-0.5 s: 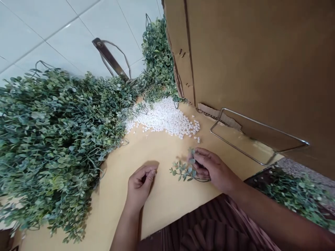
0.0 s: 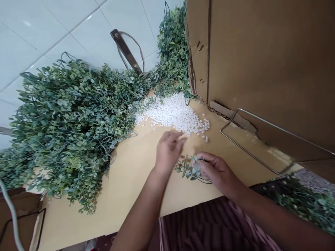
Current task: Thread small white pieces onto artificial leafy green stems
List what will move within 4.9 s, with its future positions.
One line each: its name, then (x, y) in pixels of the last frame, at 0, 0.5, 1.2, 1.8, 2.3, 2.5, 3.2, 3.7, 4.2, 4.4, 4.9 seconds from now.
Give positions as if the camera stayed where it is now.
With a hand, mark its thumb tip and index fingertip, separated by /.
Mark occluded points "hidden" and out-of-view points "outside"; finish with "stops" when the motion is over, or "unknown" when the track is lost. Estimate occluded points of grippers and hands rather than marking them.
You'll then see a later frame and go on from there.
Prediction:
artificial leafy green sprig: (190, 168) (191, 167) (187, 171) (186, 176) (187, 180) (187, 179) (185, 180) (186, 181) (187, 181) (186, 181) (186, 172)
small white bud piece: hidden hidden hidden (176, 166) (179, 166) (178, 165) (180, 165) (180, 164) (181, 164) (182, 166) (188, 160)
left hand: (182, 139)/(183, 135) (180, 137)/(185, 131) (180, 134)/(183, 134) (177, 167)/(172, 163) (180, 168)/(178, 164) (177, 165)/(179, 162) (179, 166)/(180, 163) (179, 164)/(181, 161) (182, 167)/(182, 163) (183, 167)/(183, 164) (167, 165)/(171, 160)
right hand: (196, 160)/(203, 170) (194, 159)/(196, 167) (189, 164)/(192, 170) (185, 168)/(187, 174) (184, 172)/(183, 174) (185, 170)/(183, 171) (184, 169)/(185, 173) (185, 168)/(186, 171) (187, 168)/(188, 172) (187, 168)/(186, 173) (189, 161)/(191, 163)

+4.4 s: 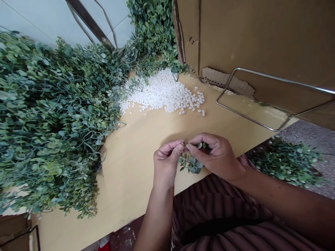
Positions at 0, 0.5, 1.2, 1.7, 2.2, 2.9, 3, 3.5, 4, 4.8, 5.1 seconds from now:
artificial leafy green sprig: (191, 158) (189, 149) (190, 151) (191, 147) (191, 144) (189, 146) (190, 148) stops
small white bud piece: (183, 144) (189, 135) (195, 160) hidden hidden hidden hidden hidden hidden hidden hidden
small white bud piece: hidden hidden hidden hidden hidden (176, 142) (178, 142) (183, 145) (184, 144) (182, 147) (182, 147)
left hand: (185, 145)/(183, 143) (167, 147)/(170, 142) (178, 147)/(176, 146) (179, 140)/(178, 136) (180, 113)/(183, 110) (176, 139)/(176, 138) (179, 140)/(180, 141) (187, 146)/(183, 144) (193, 149)/(189, 145) (186, 148)/(184, 142) (186, 148)/(185, 143)
right hand: (189, 145)/(189, 150) (190, 137)/(192, 139) (189, 148)/(194, 151) (188, 146)/(188, 150) (190, 143)/(188, 146) (189, 142)/(189, 147) (187, 143)/(189, 151) (187, 146)/(187, 154) (188, 145)/(191, 153) (189, 149)/(193, 156) (189, 149)/(195, 156)

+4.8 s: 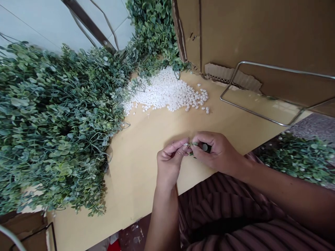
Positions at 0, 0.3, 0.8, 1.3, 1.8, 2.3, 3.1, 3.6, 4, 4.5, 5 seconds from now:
artificial leafy green sprig: (196, 148) (196, 149) (195, 149) (196, 149) (208, 159) (198, 144) (205, 137) (206, 135) (208, 134) (204, 138) (202, 140)
small white bud piece: (186, 145) (186, 145) (187, 147) (186, 144) (187, 139) (189, 134) (198, 126) (199, 123) (201, 123) (197, 129) (194, 133)
small white bud piece: hidden hidden hidden hidden hidden hidden hidden (185, 109) (184, 108) (185, 138) (185, 141)
left hand: (190, 146)/(188, 140) (191, 147)/(189, 141) (190, 147)/(191, 145) (187, 145)/(186, 141) (190, 146)/(187, 139) (195, 144)/(187, 140) (187, 111)/(189, 108) (184, 110)/(184, 107) (186, 109)/(185, 110) (193, 141)/(185, 136) (189, 145)/(184, 138)
right hand: (193, 147)/(198, 155) (194, 147)/(200, 154) (194, 147)/(199, 154) (192, 146)/(197, 153) (210, 134)/(213, 158) (188, 152)/(187, 140) (195, 141)/(198, 145) (197, 138)/(196, 141) (196, 137)/(198, 141) (193, 141)/(198, 147) (191, 144)/(195, 149)

